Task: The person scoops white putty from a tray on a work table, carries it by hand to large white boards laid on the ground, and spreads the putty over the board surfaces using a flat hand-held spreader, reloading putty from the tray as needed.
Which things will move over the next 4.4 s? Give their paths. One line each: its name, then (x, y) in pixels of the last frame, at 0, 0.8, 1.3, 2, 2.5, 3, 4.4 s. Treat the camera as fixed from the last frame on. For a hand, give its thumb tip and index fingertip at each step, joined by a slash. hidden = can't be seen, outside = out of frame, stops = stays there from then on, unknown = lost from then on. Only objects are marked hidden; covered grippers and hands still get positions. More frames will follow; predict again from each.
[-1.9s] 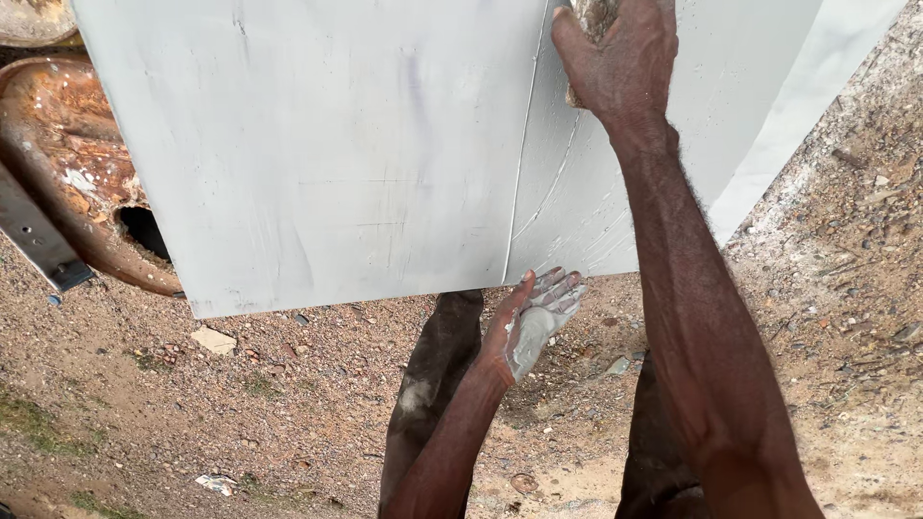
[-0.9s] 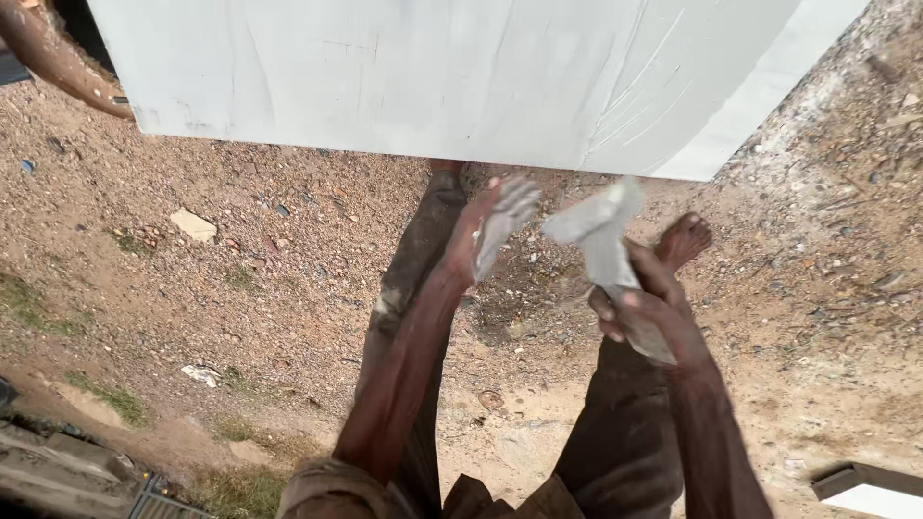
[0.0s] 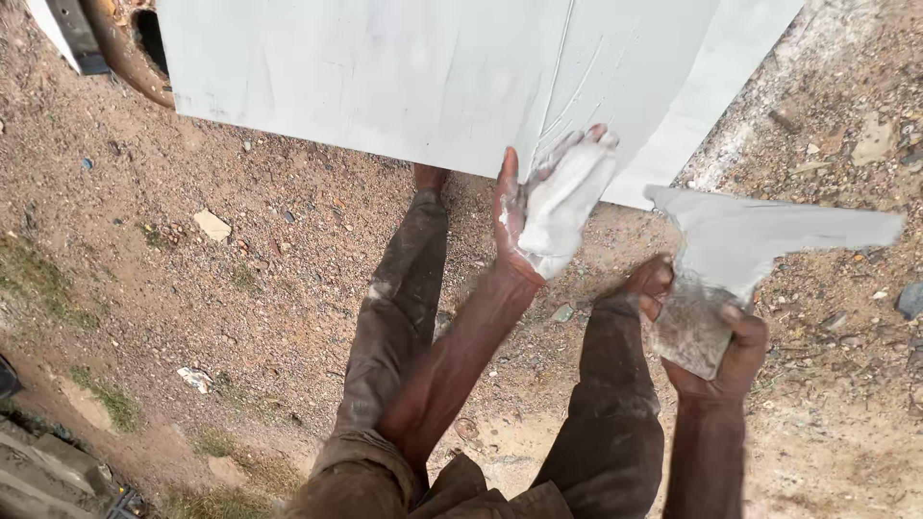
T-shaped putty spreader: (725, 267) (588, 310) (741, 65) (709, 85) (689, 98) (549, 220) (731, 86)
left hand: (500, 141)/(589, 126) (585, 98)/(681, 130) (504, 225)/(530, 245) (511, 220)/(525, 244) (500, 215)/(519, 233) (482, 189)/(521, 196) (539, 214)/(545, 215)
right hand: (705, 308)/(689, 251) (598, 359)/(604, 301) (724, 87)/(755, 51) (708, 65)/(728, 50) (655, 139)/(698, 97) (513, 232)/(556, 221) (714, 106)/(746, 69)

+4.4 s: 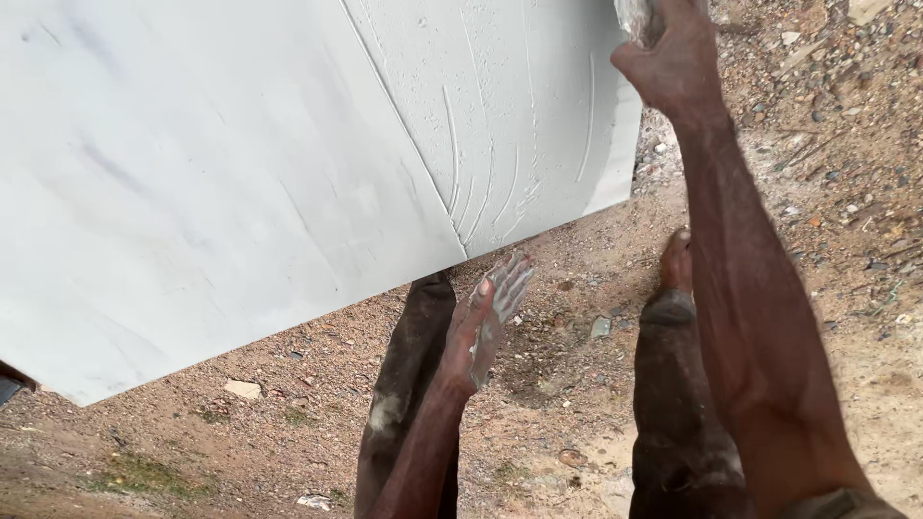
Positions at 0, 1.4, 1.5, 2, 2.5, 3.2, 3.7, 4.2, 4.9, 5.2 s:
T-shaped putty spreader: (635, 14) (609, 20) (603, 30) (620, 4) outside outside outside (602, 138) (590, 231) (603, 258)
left hand: (484, 290)/(503, 267) (499, 288)/(519, 261) (502, 288)/(522, 261) (505, 288)/(526, 265) (509, 283)/(529, 261) (496, 281)/(518, 259) (501, 278)/(526, 255) (505, 293)/(529, 267) (505, 316)/(522, 285) (478, 290)/(501, 276)
right hand: (628, 47)/outside (595, 51)/outside (585, 82)/(619, 10) (612, 33)/(625, 11) (632, 32)/outside (621, 19)/outside outside (589, 194)/(613, 131) (576, 266)/(599, 223) (597, 307)/(611, 255)

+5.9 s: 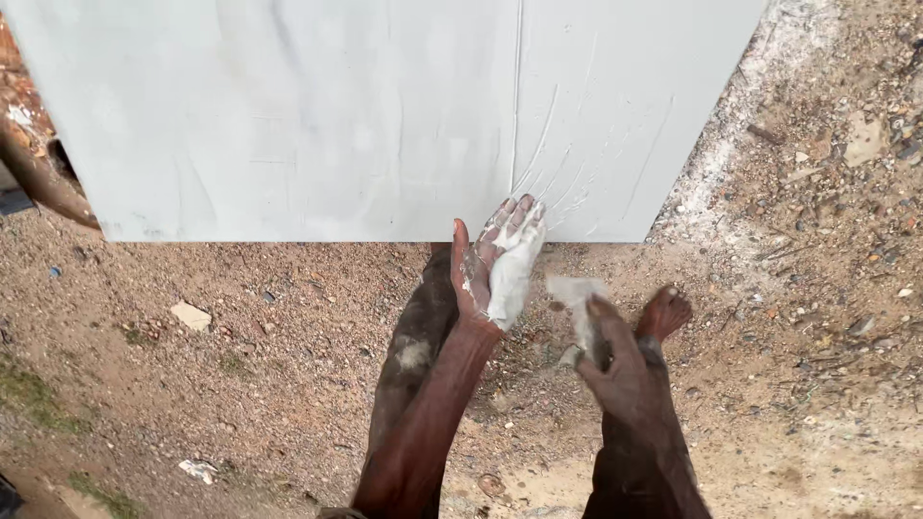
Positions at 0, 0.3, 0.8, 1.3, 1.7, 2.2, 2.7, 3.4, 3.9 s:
T-shaped putty spreader: (583, 308) (614, 283) outside outside (777, 8) outside (564, 4) (522, 298) (670, 348)
left hand: (453, 224)/(514, 202) (483, 216)/(552, 219) (475, 198)/(527, 193) (476, 203)/(529, 199) (477, 213)/(525, 208) (476, 212)/(522, 210) (477, 210)/(522, 210) (400, 241)/(446, 229) (534, 256)/(595, 271)
right hand: (579, 354)/(594, 301) (645, 333)/(643, 283) (417, 39)/outside (416, 1)/outside (737, 63)/(789, 4) (552, 22)/outside (555, 24)/outside (520, 322)/(536, 289) (677, 399)/(642, 332)

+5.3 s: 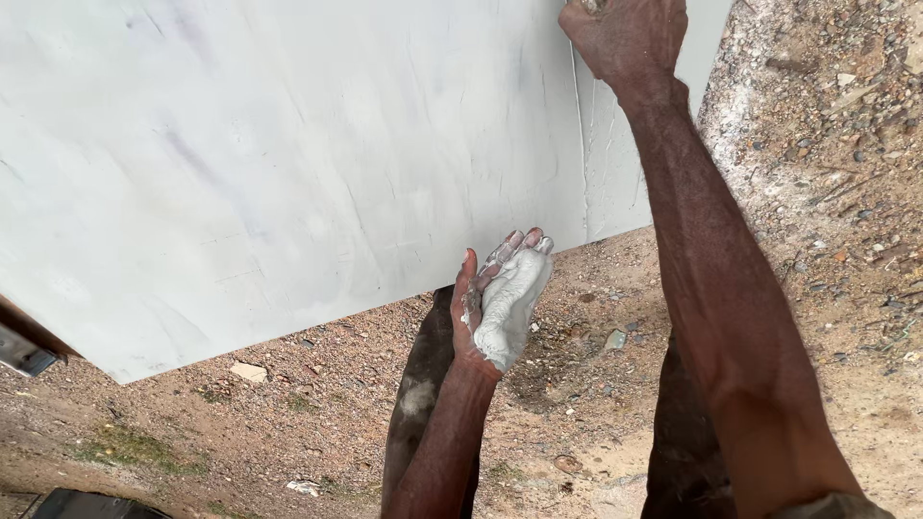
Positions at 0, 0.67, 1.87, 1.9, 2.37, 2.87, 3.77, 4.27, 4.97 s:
T-shaped putty spreader: (591, 4) hidden (549, 348) (547, 347) (659, 283) (728, 126) (668, 145) (641, 154) (753, 351)
left hand: (466, 253)/(519, 236) (453, 257)/(510, 238) (485, 262)/(545, 230) (476, 265)/(529, 226) (437, 267)/(529, 236) (481, 254)/(570, 235) (471, 264)/(547, 244) (445, 271)/(520, 248) (509, 292)/(597, 275)

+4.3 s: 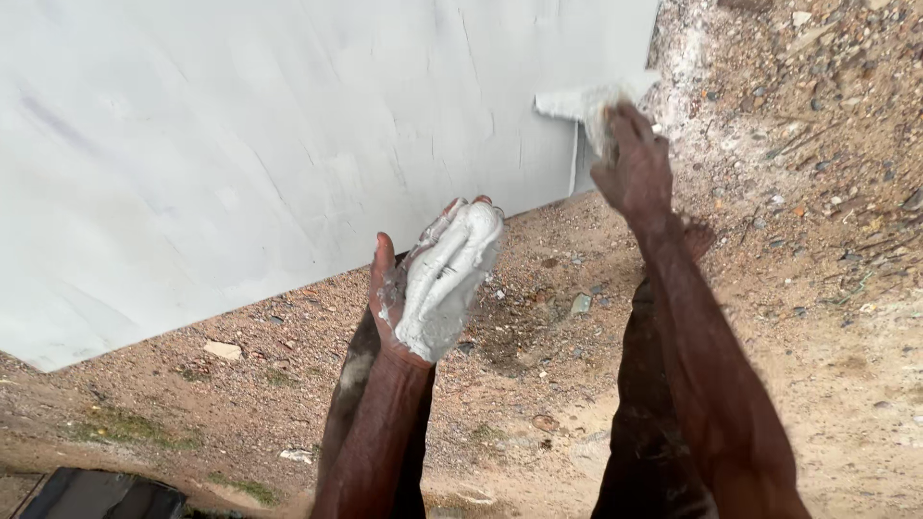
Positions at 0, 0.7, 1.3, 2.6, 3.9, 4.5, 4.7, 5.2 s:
T-shaped putty spreader: (598, 110) (690, 310) (638, 251) outside outside hidden hidden hidden
left hand: (374, 240)/(458, 213) (448, 260)/(536, 239) (368, 256)/(449, 201) (386, 224)/(447, 177) outside unknown
right hand: (608, 164)/(615, 111) (694, 361)/(652, 296) (619, 308)/(616, 250) outside outside unknown

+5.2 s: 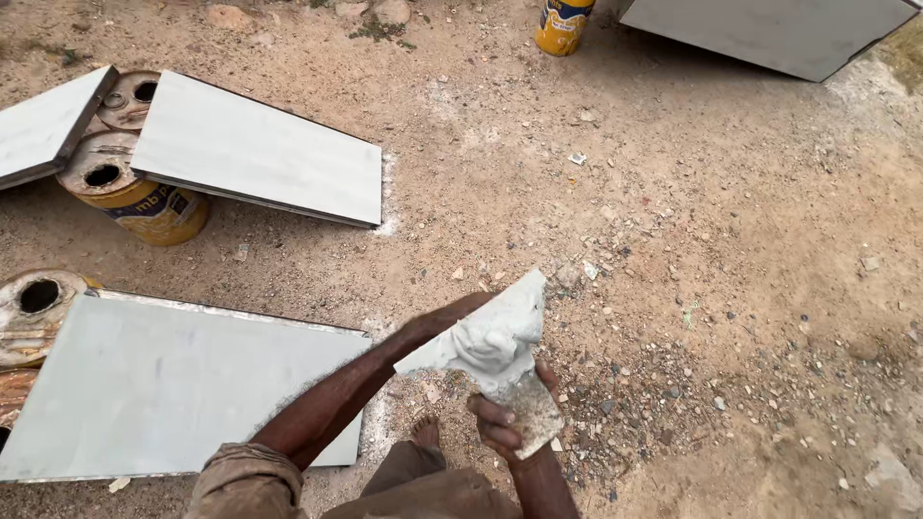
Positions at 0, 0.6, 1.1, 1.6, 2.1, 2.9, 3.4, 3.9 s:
T-shaped putty spreader: (502, 360) (508, 264) (417, 178) (338, 186) (279, 188) (165, 70) (196, 49) (216, 135)
left hand: (493, 280)/(515, 277) (418, 183)/(471, 191) (360, 206)/(400, 172) (265, 215)/(290, 173) (202, 207)/(235, 167) (103, 70)/(152, 60) (75, 72)/(121, 68) (149, 112)/(198, 139)
right hand: (544, 364)/(485, 347) (543, 252)/(497, 254) (455, 214)/(422, 164) (367, 122)/(298, 106) (231, 2)/outside (200, 100)/(166, 55) (197, 55)/(197, 63) (215, 133)/(228, 139)

